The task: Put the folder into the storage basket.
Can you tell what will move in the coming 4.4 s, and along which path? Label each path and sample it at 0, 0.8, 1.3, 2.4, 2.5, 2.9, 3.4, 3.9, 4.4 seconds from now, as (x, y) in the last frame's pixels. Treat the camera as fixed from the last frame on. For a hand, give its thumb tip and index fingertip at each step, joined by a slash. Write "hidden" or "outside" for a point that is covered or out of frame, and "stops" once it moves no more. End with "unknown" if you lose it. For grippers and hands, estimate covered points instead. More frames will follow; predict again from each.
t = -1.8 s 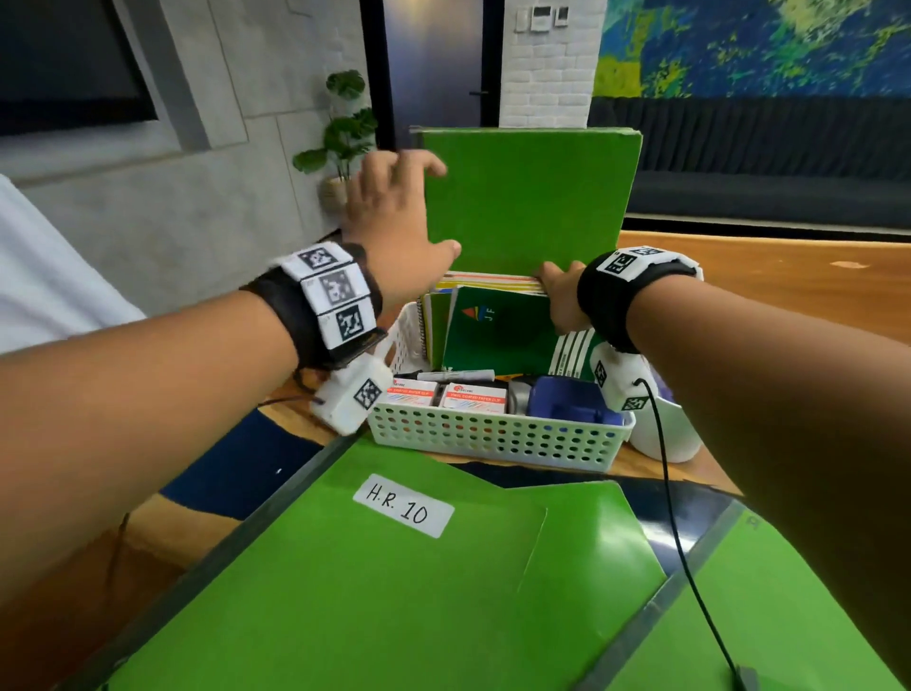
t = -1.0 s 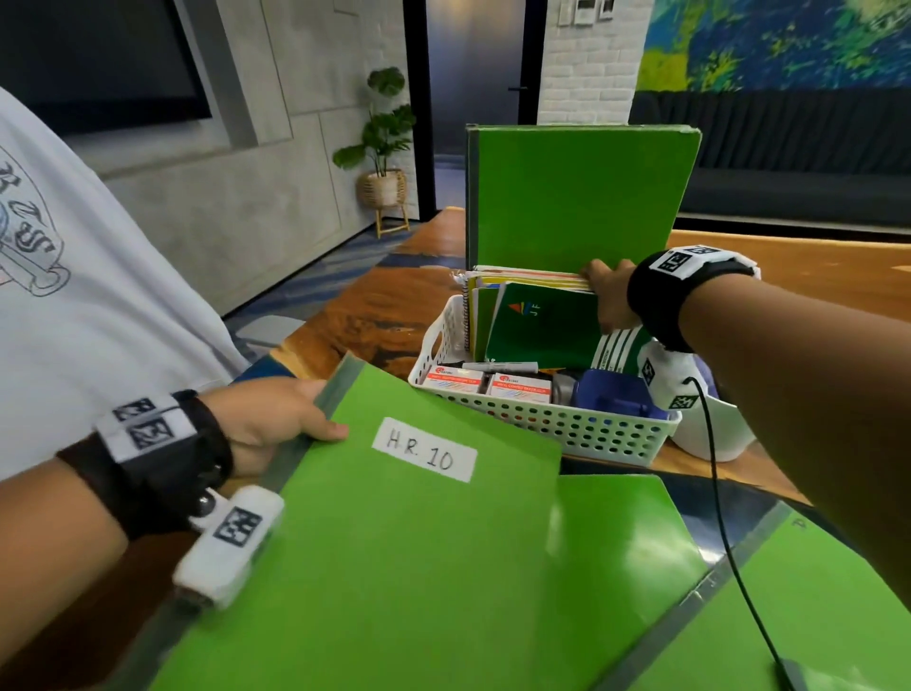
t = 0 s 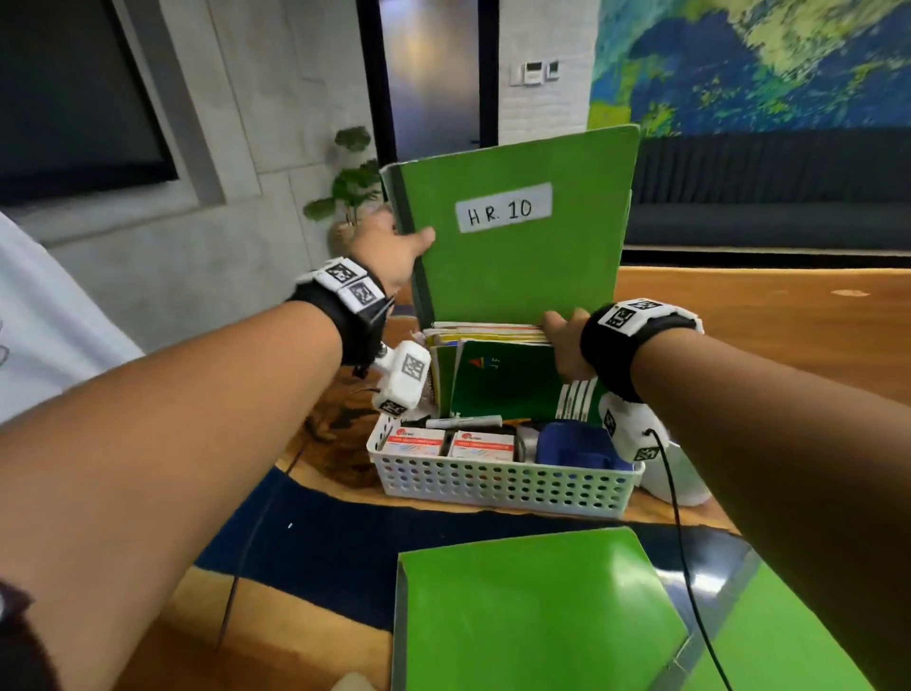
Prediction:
green folder labeled H.R. 10: (515, 245) (517, 270) (524, 278) (524, 278) (524, 278) (524, 278) hidden hidden hidden
plain green folder: hidden hidden outside outside (444, 486) (449, 79) (507, 173) (509, 260) (506, 266)
left hand: (436, 230)/(427, 221) (433, 286)/(410, 265) (454, 627)/(489, 609) (382, 585)/(413, 532) (309, 479)/(332, 435) (326, 183)/(330, 166) (404, 210)/(407, 200) (424, 307)/(408, 298) (418, 391)/(424, 376)
right hand: (555, 370)/(545, 337) (559, 351)/(553, 325) (574, 483)/(576, 457) (564, 458)/(627, 266) (684, 376)/(777, 261) (548, 348)/(544, 318) (543, 347)/(545, 313) (539, 356)/(532, 322) (532, 367)/(531, 316)

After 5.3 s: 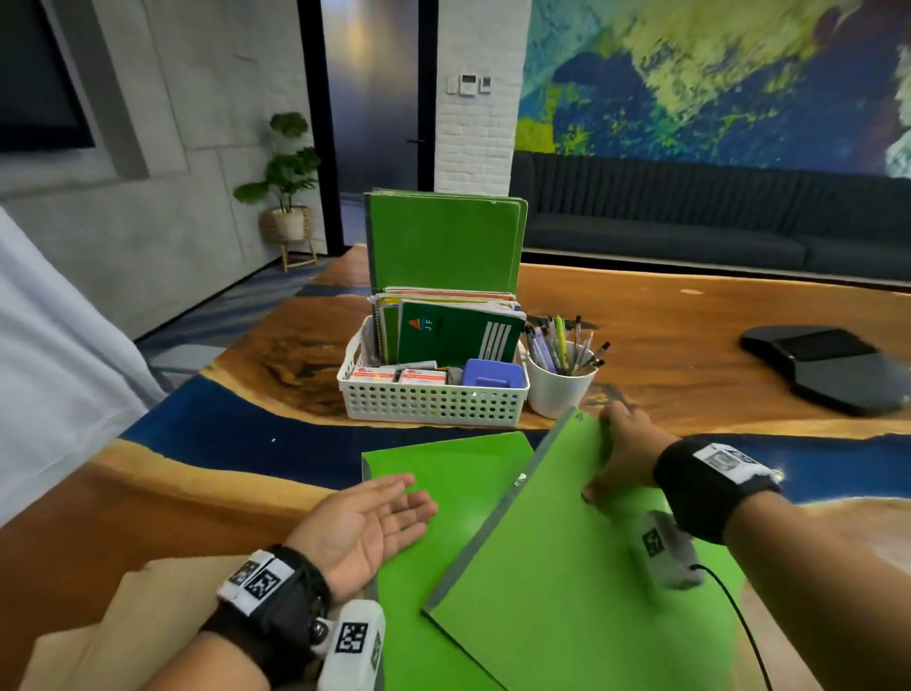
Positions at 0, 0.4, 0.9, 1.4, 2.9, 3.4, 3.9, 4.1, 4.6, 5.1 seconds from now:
green folder marked A: (584, 570) (488, 465) (320, 137) (418, 164) (451, 239) (451, 239) (451, 239) (451, 239) hidden hidden
plain green folder: (448, 513) (448, 513) (448, 513) (448, 513) (471, 525) (377, 376) (403, 131) (436, 206) (455, 255) (446, 253)
stack of notebooks: (450, 331) (450, 331) (430, 335) (427, 329) (430, 333) (427, 335) (424, 336) (427, 335) stops
left hand: (401, 488)/(413, 481) (407, 415)/(427, 397) (255, 190)/(246, 183) (349, 181)/(348, 172) (408, 497)/(415, 436) (317, 290)/(322, 279) (321, 59)/(294, 59) (364, 149)/(376, 119) (405, 220)/(427, 190) (408, 287)/(397, 226)
right hand: (579, 503)/(599, 423) (460, 387)/(460, 286) (467, 383)/(465, 337) (451, 322)/(456, 292) (463, 317)/(458, 317) (457, 317)/(463, 296) (449, 322)/(459, 305) (450, 327)/(456, 310) (457, 323)/(460, 310) (452, 329)/(464, 316)

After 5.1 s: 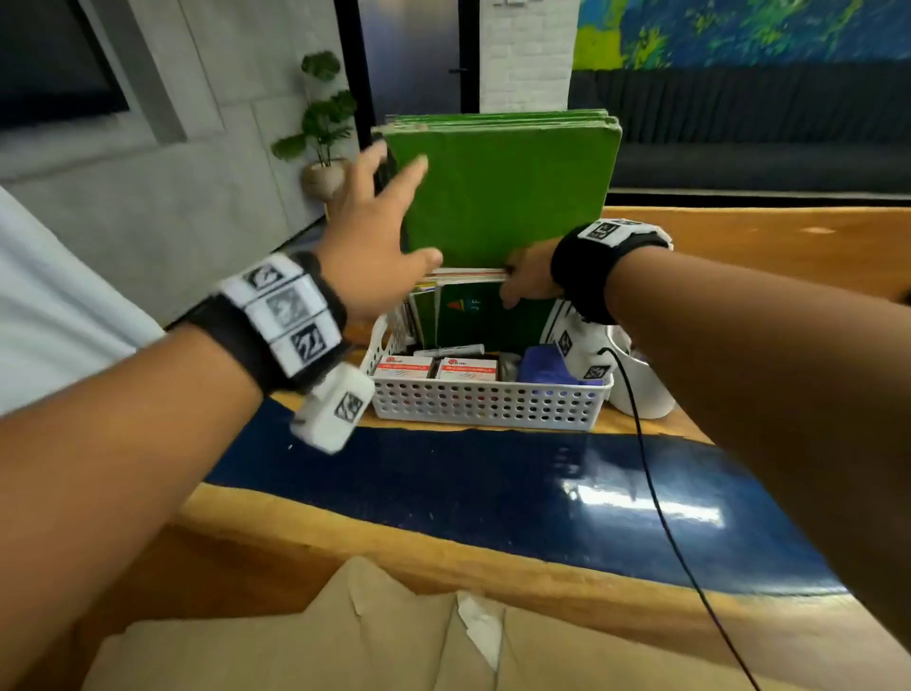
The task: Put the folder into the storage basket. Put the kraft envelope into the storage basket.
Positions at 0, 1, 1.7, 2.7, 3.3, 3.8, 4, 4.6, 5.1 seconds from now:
plain kraft envelopes: (584, 658) (584, 658) (584, 601) (429, 231) (489, 131) (450, 64) (460, 76) (494, 200) (444, 389)
stack of notebooks: (477, 313) (499, 313) (499, 313) (499, 313) (499, 313) (492, 315) (493, 319) stops
left hand: (442, 252)/(423, 162) (365, 491)/(382, 475) (341, 567)/(395, 547) (321, 353)/(326, 335) (389, 155)/(383, 173) (385, 131)/(370, 146) (397, 142)/(382, 162) (438, 241)/(431, 226) (412, 390)/(413, 381)
right hand: (504, 302)/(519, 283) outside/(573, 651) (666, 596)/(690, 592) (554, 323)/(531, 272) (578, 141)/(574, 157) (556, 268)/(568, 267) (556, 273)/(564, 269) (544, 144)/(541, 137) (480, 240)/(494, 220)

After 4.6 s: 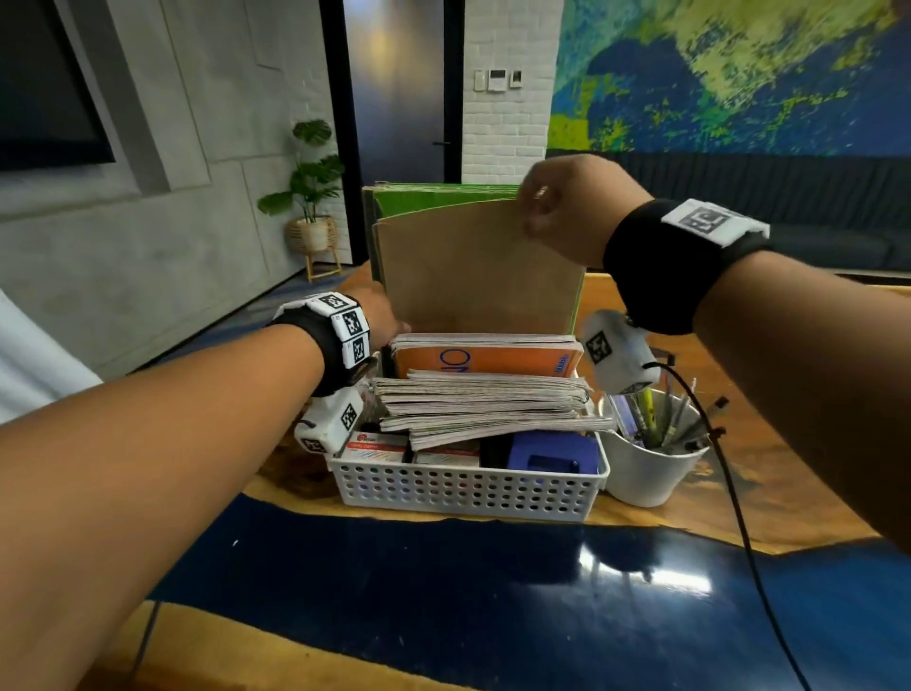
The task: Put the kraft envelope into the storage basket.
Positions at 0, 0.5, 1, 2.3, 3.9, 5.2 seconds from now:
plain kraft envelopes: (481, 274) (462, 498) stops
kraft envelopes with flap: outside outside outside outside (440, 587) (483, 269)
left hand: (419, 309)/(413, 293) (384, 493)/(387, 477) outside (230, 639)/(258, 596) (247, 678)/(271, 564) (386, 285)/(379, 284)
right hand: (531, 220)/(529, 213) (467, 319)/(482, 296) outside outside (579, 607)/(588, 503) (582, 244)/(575, 246)

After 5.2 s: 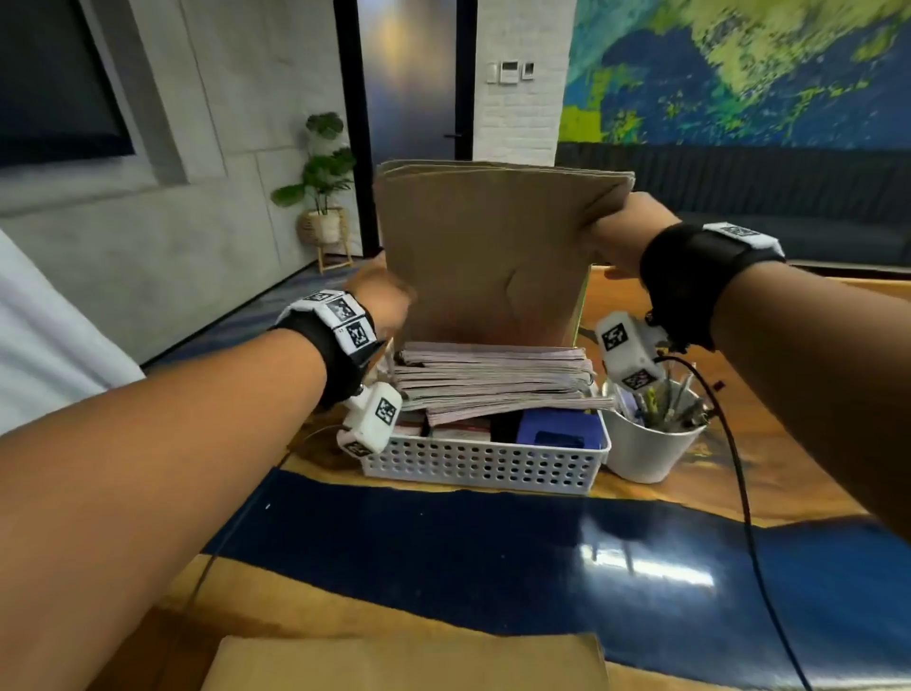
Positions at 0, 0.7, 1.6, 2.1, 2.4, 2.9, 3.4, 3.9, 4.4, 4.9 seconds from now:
kraft envelopes with flap: (495, 259) (496, 264) (497, 310) (496, 431) stops
kraft envelopes with clear tape: (413, 667) (413, 667) (413, 667) outside outside outside (450, 416) (450, 280) (478, 148) (489, 242)
left hand: (403, 273)/(397, 273) (418, 327)/(404, 325) (363, 454)/(345, 444) outside/(374, 652) outside outside (316, 522)/(320, 455) (338, 375)/(356, 343) (387, 181)/(386, 162) (404, 280)/(391, 287)
right hand: (588, 236)/(582, 238) (573, 250)/(574, 236) (596, 273)/(631, 275) (510, 602)/(515, 541) (560, 675)/(551, 592) outside/(544, 636) (617, 554)/(618, 467) (572, 369)/(559, 329) (568, 190)/(553, 168) (570, 284)/(572, 286)

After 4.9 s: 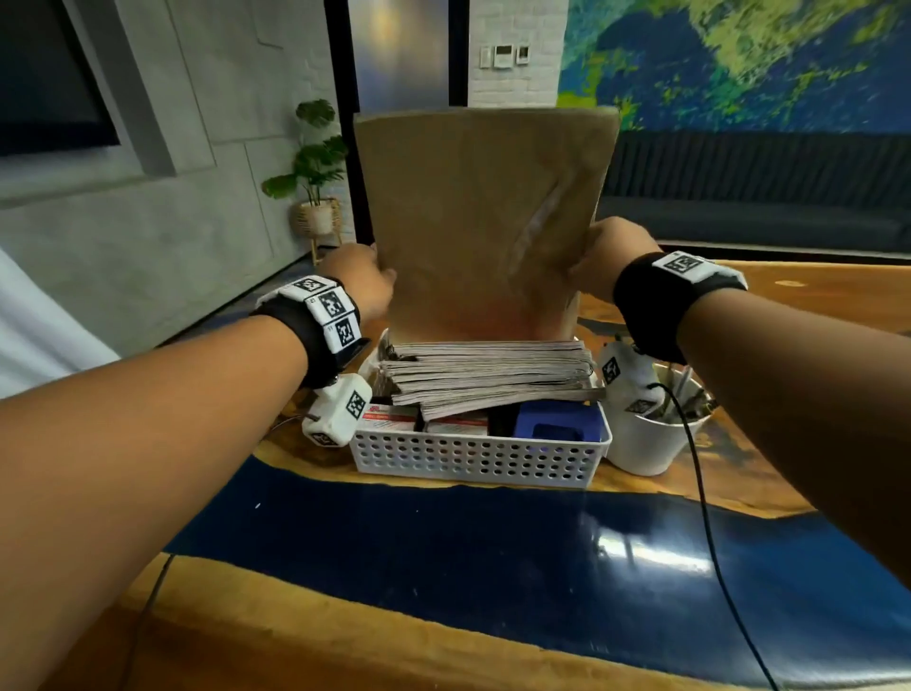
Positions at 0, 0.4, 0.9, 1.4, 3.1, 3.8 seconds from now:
kraft envelopes with clear tape: (484, 228) (497, 224) (492, 255) (488, 265) (489, 226) (489, 226)
stack of notebooks: (491, 375) (491, 375) (491, 375) (491, 375) (468, 349) (478, 345)
left hand: (396, 269)/(383, 277) (423, 272)/(400, 278) (407, 260)/(394, 229) (411, 303)/(393, 252) (363, 402)/(358, 361) (361, 399)/(362, 358)
right hand: (568, 271)/(570, 274) (572, 237)/(563, 220) (545, 251)/(584, 240) (607, 195)/(578, 174) (473, 353)/(489, 301) (515, 343)/(506, 298)

